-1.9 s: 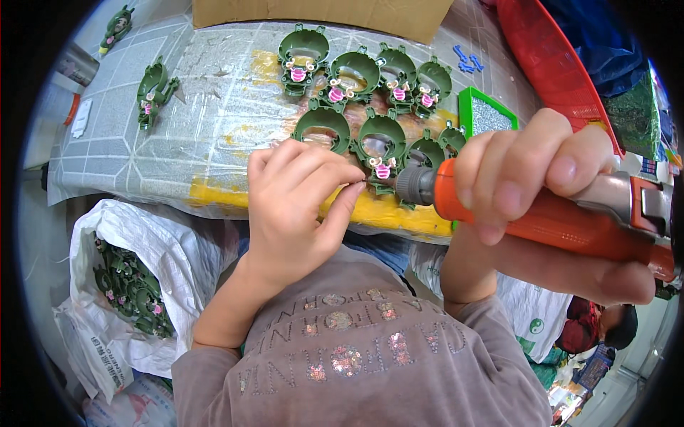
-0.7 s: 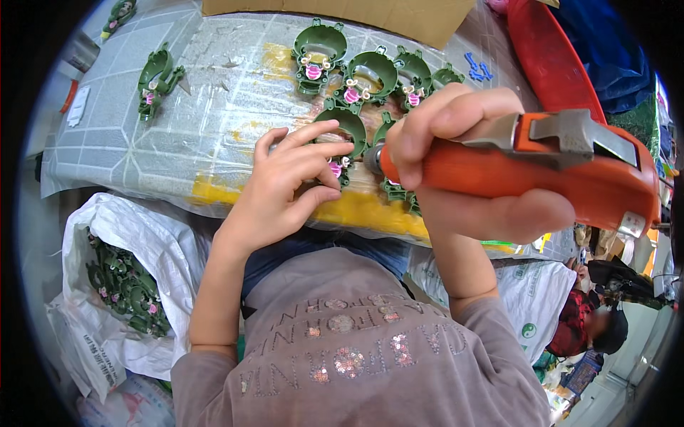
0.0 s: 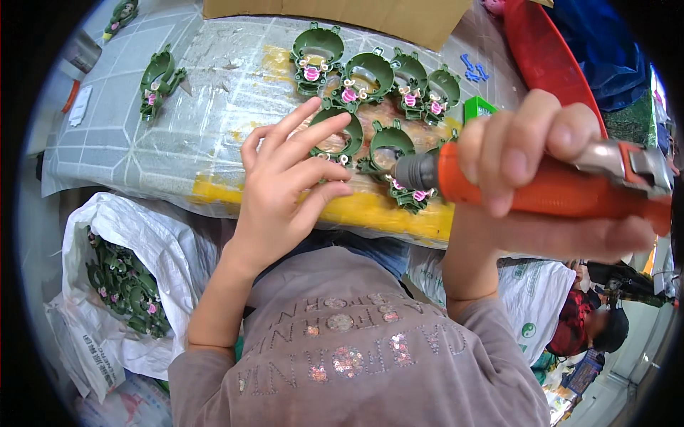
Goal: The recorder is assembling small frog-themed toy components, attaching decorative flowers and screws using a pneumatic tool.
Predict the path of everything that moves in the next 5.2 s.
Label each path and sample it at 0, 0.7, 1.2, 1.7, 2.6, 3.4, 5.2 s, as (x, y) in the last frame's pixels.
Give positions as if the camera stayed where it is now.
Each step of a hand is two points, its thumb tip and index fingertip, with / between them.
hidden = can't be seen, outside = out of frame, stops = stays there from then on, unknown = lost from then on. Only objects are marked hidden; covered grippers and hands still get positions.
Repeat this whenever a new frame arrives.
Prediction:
orange power screwdriver: (545, 186) (542, 220) (473, 147) (450, 147) (568, 246) (574, 248) (588, 163)
left hand: (341, 189)/(333, 183) (345, 203)/(340, 188) (330, 174)/(330, 147) (333, 176)/(330, 149) (448, 189)/(437, 125) (437, 168)/(453, 146) (407, 117)/(422, 94)
right hand: (639, 266)/(585, 135) (621, 350)/(540, 176) (533, 221)/(394, 84) (557, 253)/(396, 100) (589, 266)/(545, 214) (600, 277)/(581, 202) (630, 164)/(558, 124)

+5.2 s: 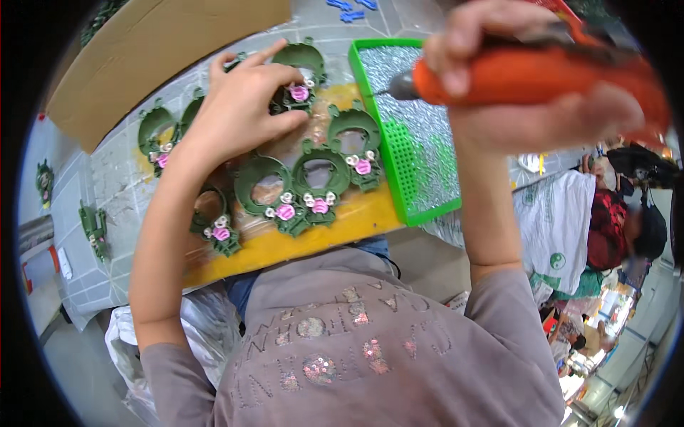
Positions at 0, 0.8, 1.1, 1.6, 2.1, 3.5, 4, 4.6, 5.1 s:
orange power screwdriver: (529, 77) (547, 199) (570, 214) (562, 214) (476, 36) (535, 129) (563, 152) (588, 217) (592, 208)
left hand: (287, 117)/(291, 81) (298, 123)/(300, 79) (343, 155)/(367, 103) (348, 173)/(350, 162) (311, 119)/(305, 67) (300, 127)/(292, 95) (361, 134)/(365, 84) (439, 174)/(437, 159) (427, 157)/(430, 150)
right hand: (626, 57)/(443, 27) (578, 252)/(513, 161) (637, 306)/(590, 165) (620, 325)/(590, 189) (548, 61)/outside (575, 143)/(493, 89) (612, 204)/(539, 106) (621, 297)/(587, 176) (615, 298)/(603, 195)

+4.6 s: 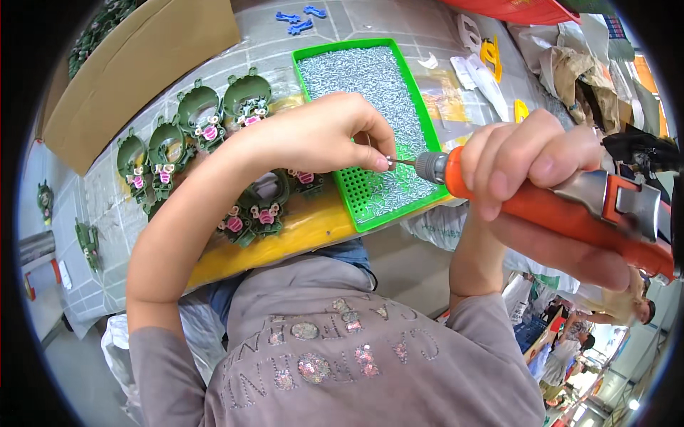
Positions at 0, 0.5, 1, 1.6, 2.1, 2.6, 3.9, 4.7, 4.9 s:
orange power screwdriver: (556, 205) (563, 191) (554, 193) (529, 199) (211, 17) (192, 15) (145, 65) (126, 49) (135, 48)
left hand: (386, 174)/(389, 159) (375, 158)/(379, 151) (364, 155)/(370, 148) (304, 171)/(309, 169) (188, 154)/(200, 141) (205, 159)/(212, 153) (197, 156)/(198, 148) (206, 162)/(213, 154) (208, 161)/(214, 151)
right hand: (615, 308)/(540, 145) (607, 309)/(570, 169) unknown

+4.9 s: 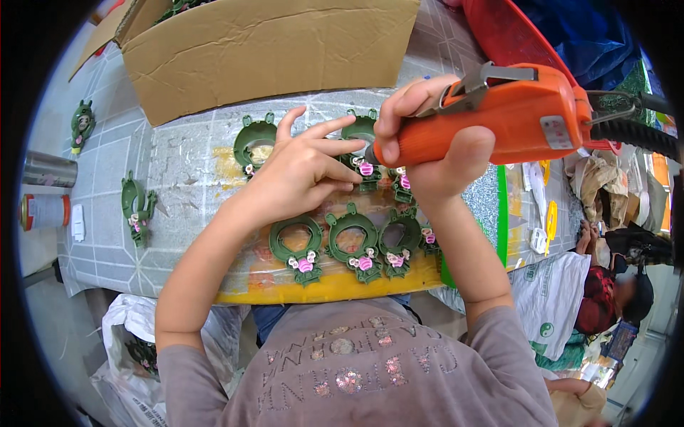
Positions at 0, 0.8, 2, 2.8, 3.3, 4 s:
orange power screwdriver: (483, 120) (544, 188) (491, 154) (463, 133) (452, 125) (549, 221)
left hand: (342, 190)/(353, 183) (352, 188)/(356, 184) (285, 191)/(311, 162) (321, 189)/(314, 159) (321, 190)/(313, 159) (318, 199)/(315, 164)
right hand: (489, 144)/(393, 107) (619, 256)/(522, 135) (555, 194)/(385, 105) (468, 164)/(370, 110) (448, 152)/(367, 113) (563, 231)/(521, 189)

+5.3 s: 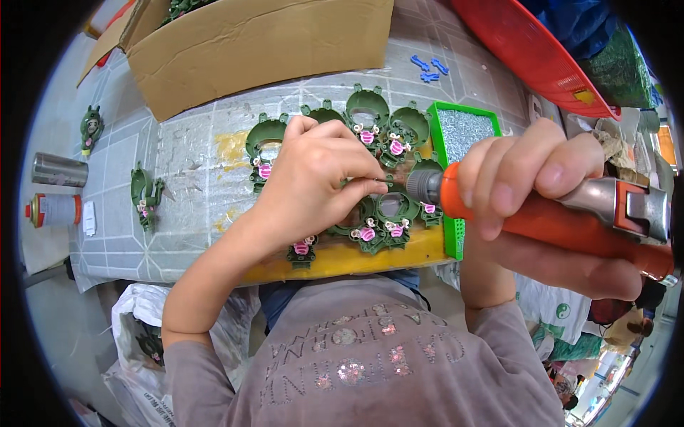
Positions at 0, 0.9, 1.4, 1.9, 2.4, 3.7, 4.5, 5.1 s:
orange power screwdriver: (556, 216) (419, 97) (404, 94) (382, 94) (491, 129) (394, 90) (496, 96) (553, 190)
left hand: (371, 187)/(371, 180) (308, 171)/(298, 171) (306, 170)/(299, 171) (307, 169)/(303, 168) (322, 171)/(319, 166) (293, 194)/(296, 158) (283, 194)/(289, 157) (267, 194)/(278, 158)
right hand: (630, 331)/(563, 180) (424, 115)/(333, 86) (412, 108)/(329, 92) (389, 98)/(321, 93) (630, 231)/(428, 73) (411, 111)/(309, 90) (479, 103)/(350, 80) (563, 197)/(515, 161)

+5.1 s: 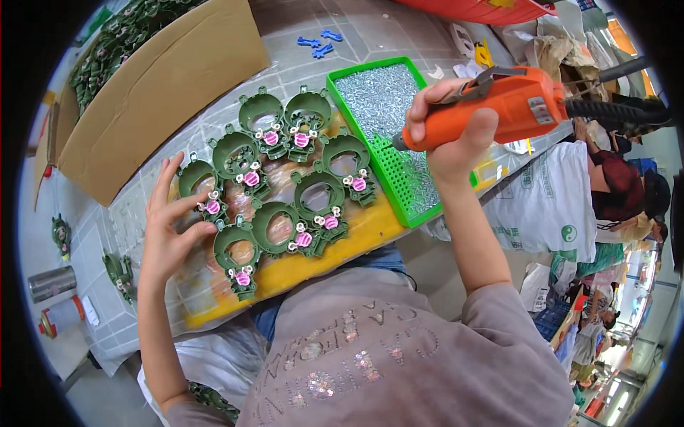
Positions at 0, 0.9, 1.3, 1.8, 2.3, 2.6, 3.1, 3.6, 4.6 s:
orange power screwdriver: (486, 112) (499, 147) (462, 183) (222, 114) (175, 135) (181, 129) (541, 69) (548, 112) (464, 12)
left hand: (210, 231)/(206, 196) (289, 208)/(290, 177) (278, 220)/(278, 205) (220, 222)/(214, 184) (225, 220)/(220, 197) (227, 221)/(221, 196) (203, 206)/(190, 156) (154, 141)/(147, 113) (199, 230)/(177, 217)
right hand: (498, 116)/(430, 98) (631, 215)/(502, 86) (626, 274)/(344, 121) (144, 189)/(140, 157) (115, 215)/(143, 178) (130, 210)/(147, 182) (575, 62)/(459, 26) (546, 101)/(543, 91) (304, 150)/(294, 115)

